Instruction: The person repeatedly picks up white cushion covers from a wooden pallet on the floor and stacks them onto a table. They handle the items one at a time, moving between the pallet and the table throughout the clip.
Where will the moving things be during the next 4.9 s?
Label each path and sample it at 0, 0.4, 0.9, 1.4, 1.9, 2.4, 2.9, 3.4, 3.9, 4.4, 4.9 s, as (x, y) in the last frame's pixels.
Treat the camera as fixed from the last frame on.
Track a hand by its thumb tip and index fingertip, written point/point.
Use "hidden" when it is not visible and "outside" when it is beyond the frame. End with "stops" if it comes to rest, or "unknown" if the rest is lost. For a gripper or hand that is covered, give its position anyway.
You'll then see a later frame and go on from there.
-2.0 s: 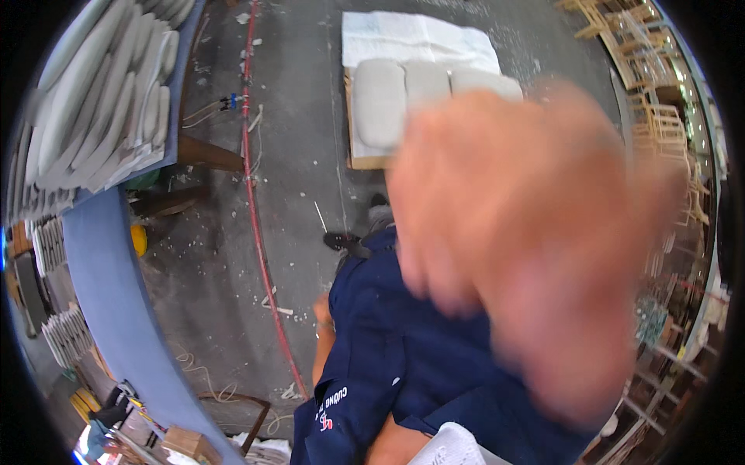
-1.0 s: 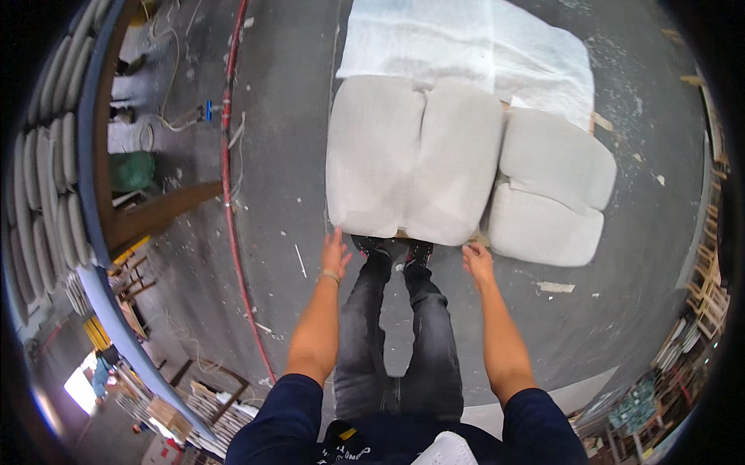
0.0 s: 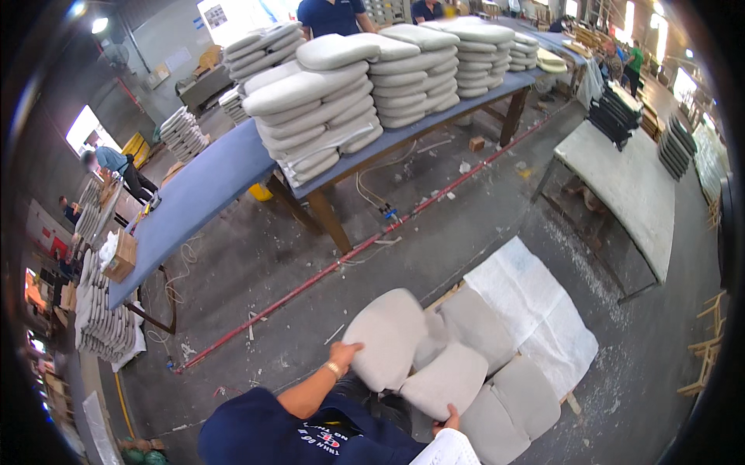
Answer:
white cushion: (387, 337) (297, 342) (277, 324) (272, 312) (265, 287) (262, 256) (236, 241) (216, 220) (200, 52) (283, 9) (284, 21)
white cushion: (446, 379) (431, 334) (369, 84) (262, 36) (265, 73) (286, 77) (294, 75) stops
left hand: (365, 343)/(360, 345) (288, 352)/(288, 355) (264, 339)/(266, 342) (266, 325)/(274, 324) (264, 299)/(261, 298) (251, 265)/(256, 270) (220, 265)/(228, 267) (191, 244)/(200, 247) (185, 87)/(186, 86) (281, 14)/(283, 20) (241, 101)/(248, 99)
right hand: (451, 404)/(450, 405) (440, 368)/(440, 365) (348, 130)/(362, 114) (239, 61)/(252, 52) (292, 93)/(294, 96) (317, 66)/(333, 66) (304, 106)/(307, 113) (279, 66)/(286, 66) (279, 82)/(282, 75) (283, 76)/(289, 70) (302, 65)/(304, 63)

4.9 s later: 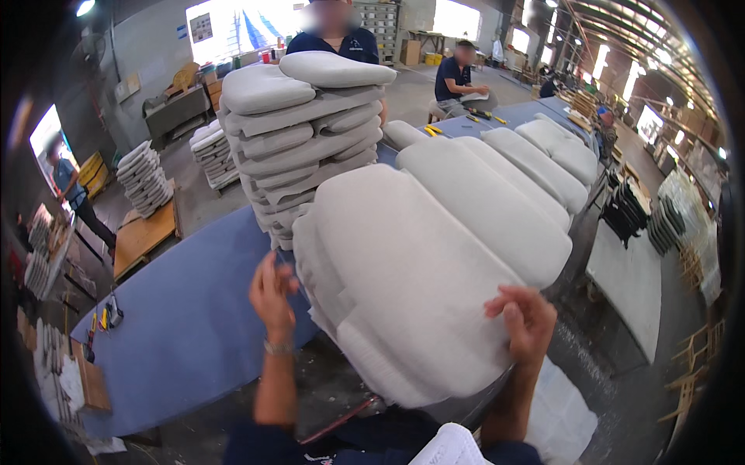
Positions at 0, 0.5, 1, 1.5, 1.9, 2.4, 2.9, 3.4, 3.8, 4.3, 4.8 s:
left hand: (273, 269)/(282, 256) (350, 450)/(353, 449) (345, 431)/(347, 433) outside outside outside outside outside outside outside outside
right hand: (507, 304)/(502, 290) (501, 352)/(509, 332) outside outside outside outside outside outside outside outside outside

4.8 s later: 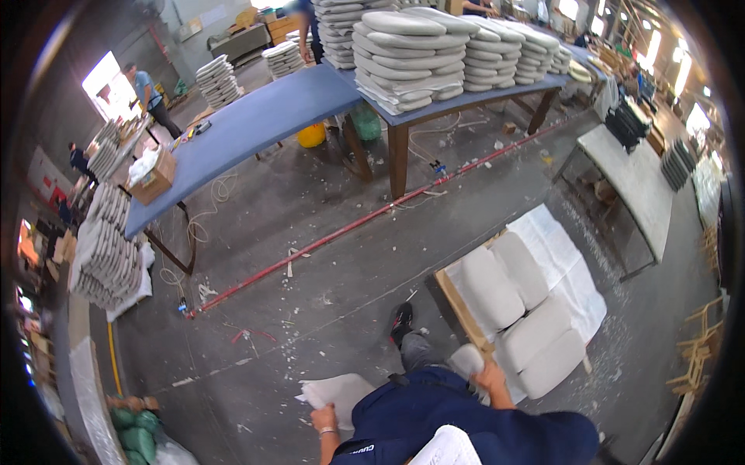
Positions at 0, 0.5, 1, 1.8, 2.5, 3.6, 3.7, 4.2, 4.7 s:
white cushion: (338, 395) (351, 254) (377, 229) (426, 212) (460, 200) outside outside (502, 5) (494, 32)
white cushion: (468, 360) (490, 194) (575, 100) (538, 9) (469, 35) (467, 17) stops
left hand: (332, 403)/(323, 410) (342, 279)/(330, 278) (370, 245)/(360, 246) (401, 202)/(393, 203) (474, 200)/(470, 211) outside/(484, 1) outside outside (491, 38)/(489, 24)
right hand: (472, 376)/(486, 365) (529, 214)/(536, 214) (596, 177)/(595, 177) (574, 24)/(577, 26) (502, 20)/(504, 24) outside outside (543, 2)/outside (528, 30)/(526, 31)

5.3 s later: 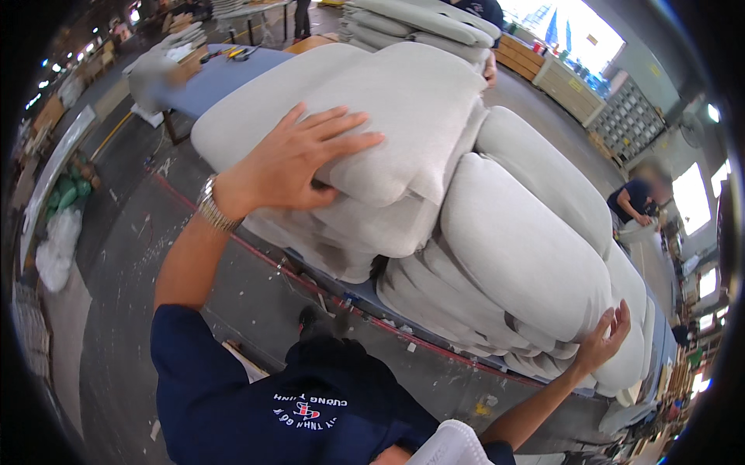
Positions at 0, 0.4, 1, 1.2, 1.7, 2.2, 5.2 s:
white cushion: (402, 116) (447, 52) outside (583, 61) (636, 239) (672, 283) hidden
left hand: (336, 189)/(386, 143) (398, 62)/(377, 29) outside unknown
right hand: (610, 310)/(622, 302) (598, 299)/(605, 288) (619, 280)/(674, 279) (648, 381)/(699, 337) (608, 403)/(644, 403) (646, 359)/(660, 346) (111, 345)/(113, 343)

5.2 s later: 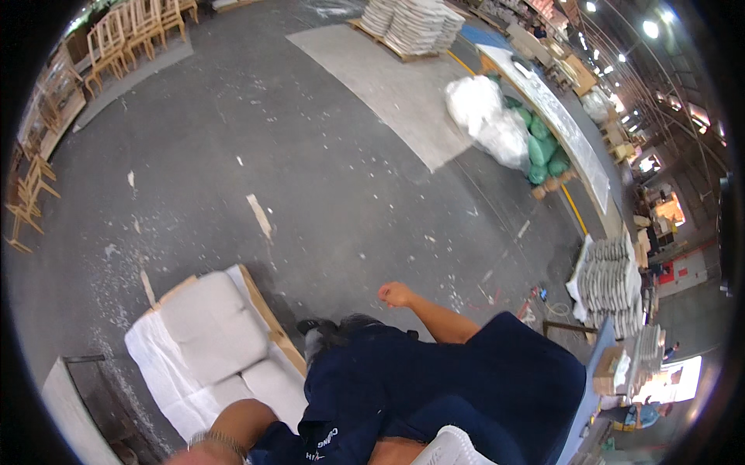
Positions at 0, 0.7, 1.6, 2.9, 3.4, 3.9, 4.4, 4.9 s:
white cushion: (227, 346) (227, 346) (217, 348) (402, 245) (503, 352) outside hidden hidden
white cushion: (200, 305) (200, 305) (194, 302) (304, 349) outside hidden hidden hidden
right hand: (383, 299)/(384, 298) (253, 237)/(255, 238) (200, 276)/(208, 278) (284, 354)/(282, 348) outside unknown

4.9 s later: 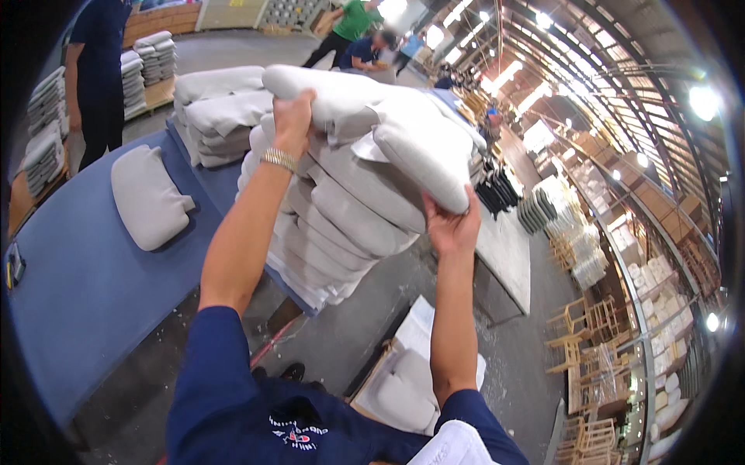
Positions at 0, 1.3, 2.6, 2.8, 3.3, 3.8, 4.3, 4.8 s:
white cushion: hidden (446, 431) (446, 431) (446, 431) (446, 431) (446, 431) (445, 437) (449, 451)
white cushion: hidden (456, 404) (456, 404) (456, 404) (456, 404) (456, 404) (456, 407) (473, 417)
left hand: (318, 92)/(300, 91) (273, 140)/(273, 121) outside outside (476, 448)/(470, 447) (444, 448)/(431, 458) (458, 445)/(451, 445) (459, 459)/(451, 460)
right hand: (468, 187)/(454, 177) (410, 246)/(391, 261) outside outside outside (470, 420)/(467, 420) (481, 411)/(474, 410) (494, 420)/(493, 413)

